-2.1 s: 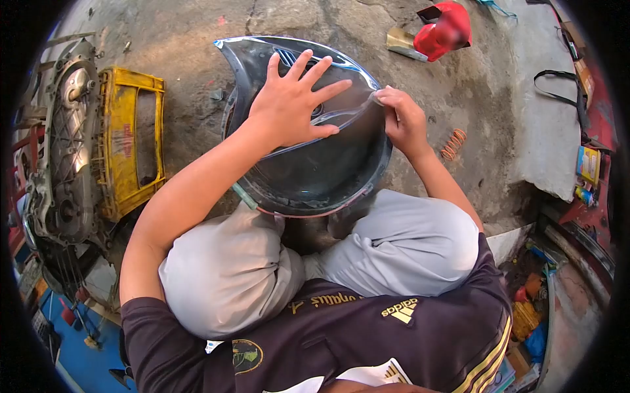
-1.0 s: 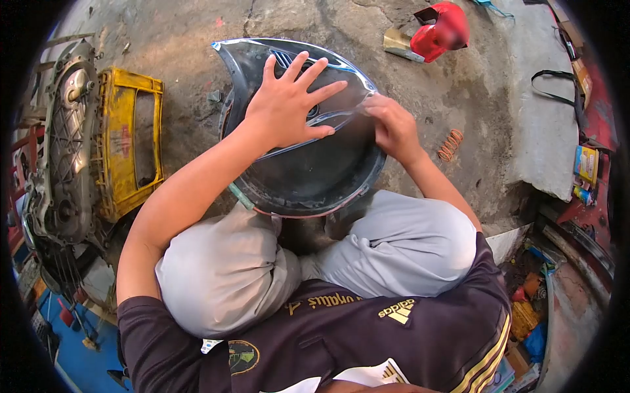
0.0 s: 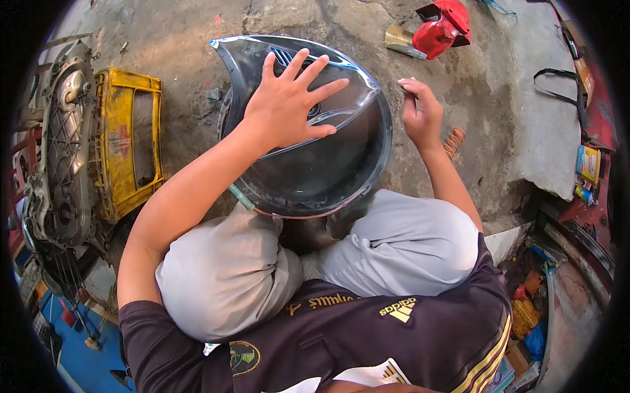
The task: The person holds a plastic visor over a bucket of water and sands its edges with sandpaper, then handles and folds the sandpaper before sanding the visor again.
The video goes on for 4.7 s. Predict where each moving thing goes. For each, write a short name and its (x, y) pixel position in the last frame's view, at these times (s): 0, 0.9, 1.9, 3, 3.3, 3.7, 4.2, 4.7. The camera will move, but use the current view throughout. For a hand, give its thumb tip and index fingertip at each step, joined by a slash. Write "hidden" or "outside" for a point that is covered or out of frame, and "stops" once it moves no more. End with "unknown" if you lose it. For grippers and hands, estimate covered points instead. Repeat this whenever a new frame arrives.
folded piece of sandpaper: (405, 90) (369, 102) (365, 105) (373, 99) (375, 94) (365, 98) (374, 93) (374, 93)
right hand: (403, 94)/(405, 86) (381, 110)/(375, 105) (378, 111)/(377, 105) (380, 106)/(378, 101) (384, 98)/(382, 92) (375, 103)/(374, 97) (381, 98)/(381, 92) (380, 98)/(379, 91)

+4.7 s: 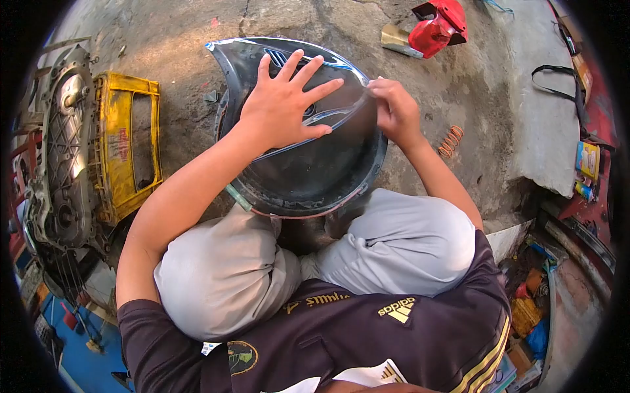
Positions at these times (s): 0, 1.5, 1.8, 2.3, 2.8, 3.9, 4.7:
folded piece of sandpaper: (369, 92) (370, 101) (362, 105) (355, 108) (350, 119) (349, 120) (366, 101)
right hand: (376, 97)/(374, 90) (381, 106)/(380, 98) (375, 110)/(373, 103) (371, 114)/(369, 102) (368, 123)/(359, 111) (360, 128)/(353, 120) (371, 113)/(370, 99)

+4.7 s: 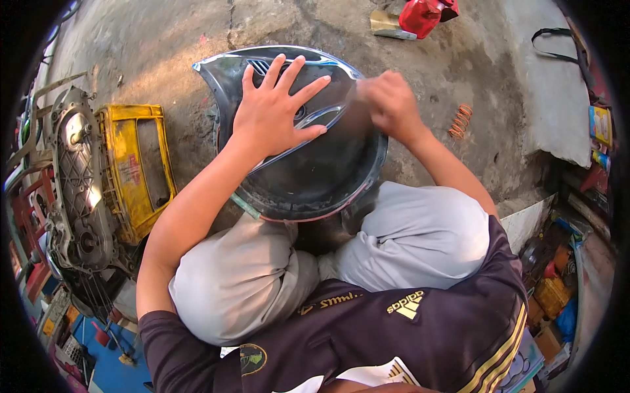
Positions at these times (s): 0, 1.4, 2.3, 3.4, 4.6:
dark plastic visor with chrome-blue edges: (273, 99) (264, 117) (275, 158) (280, 163) (297, 157)
folded piece of sandpaper: (358, 93) (432, 151) (436, 125) (409, 129) (451, 109)
left hand: (316, 126)/(328, 79) (310, 114)/(307, 71) (338, 159)/(320, 130) (340, 144)/(337, 139) (355, 70)/(354, 78)
right hand: (366, 104)/(360, 91) (422, 161)/(424, 144) (428, 137)/(433, 122) (408, 143)/(406, 125) (435, 123)/(442, 102)

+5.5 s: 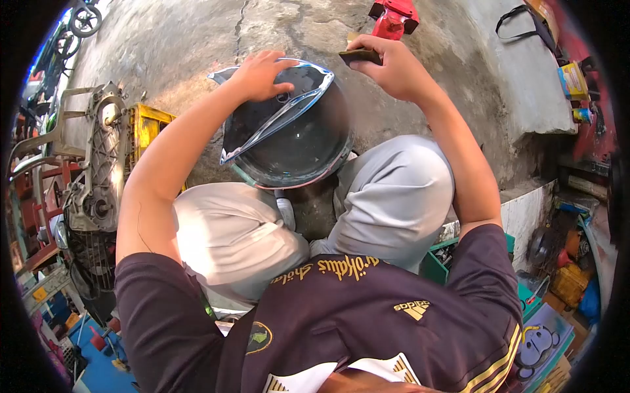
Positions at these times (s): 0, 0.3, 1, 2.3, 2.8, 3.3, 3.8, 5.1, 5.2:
dark plastic visor with chrome-blue edges: (268, 99) (263, 91) (254, 92) (260, 78) (259, 79) (259, 79) (259, 79) hidden hidden
folded piece of sandpaper: (360, 57) (350, 60) (347, 63) (323, 97) (320, 96) (320, 94) (315, 95) (318, 94) (328, 85)
left hand: (287, 86)/(296, 62) (288, 98)/(290, 68) (295, 102)/(288, 69) stops
right hand: (352, 64)/(348, 52) (340, 72)/(334, 60) (342, 69)/(341, 62) (333, 101)/(321, 89) (331, 103)/(321, 94) (333, 98)/(324, 93) (331, 96)/(324, 91) (331, 98)/(324, 94) (338, 88)/(329, 81)

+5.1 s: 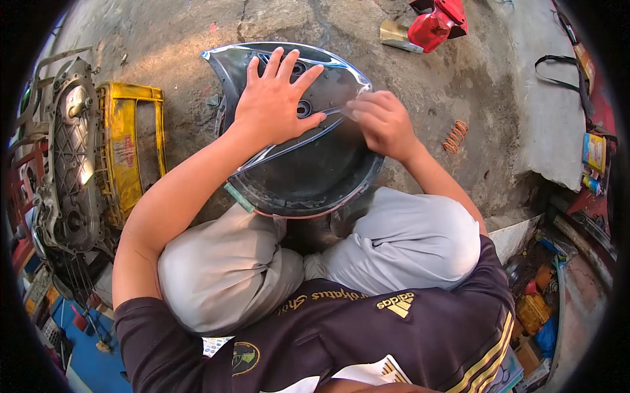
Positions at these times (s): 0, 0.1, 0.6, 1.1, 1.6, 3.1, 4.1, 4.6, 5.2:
folded piece of sandpaper: (348, 111) (364, 101) (363, 102) (364, 98) (362, 98) stops
right hand: (363, 119)/(358, 115) (375, 106)/(368, 99) (372, 110)/(368, 101) (373, 110)/(366, 103) (370, 112)/(365, 106) (368, 109)/(364, 102) (366, 107)/(363, 100) stops

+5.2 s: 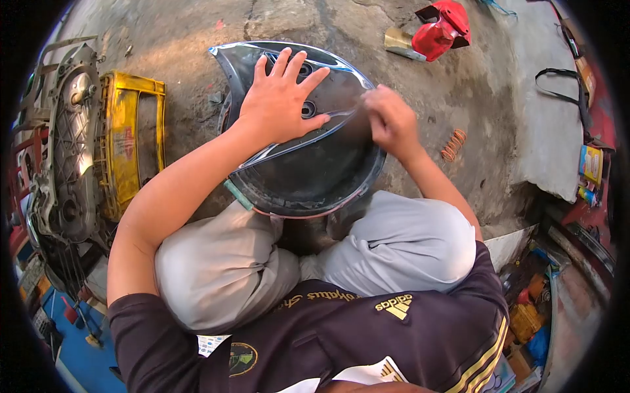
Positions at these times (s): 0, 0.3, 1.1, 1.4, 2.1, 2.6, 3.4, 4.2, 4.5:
folded piece of sandpaper: (362, 104) (353, 116) (352, 111) (346, 115) (373, 97) (371, 97) (366, 104) (355, 108) (349, 112)
right hand: (369, 108)/(370, 102) (363, 116)/(360, 110) (362, 118)/(359, 111) (358, 120)/(354, 116) (372, 104)/(371, 95) (372, 106)/(372, 97) (370, 110)/(369, 102) (368, 114)/(365, 100) (362, 118)/(355, 107)

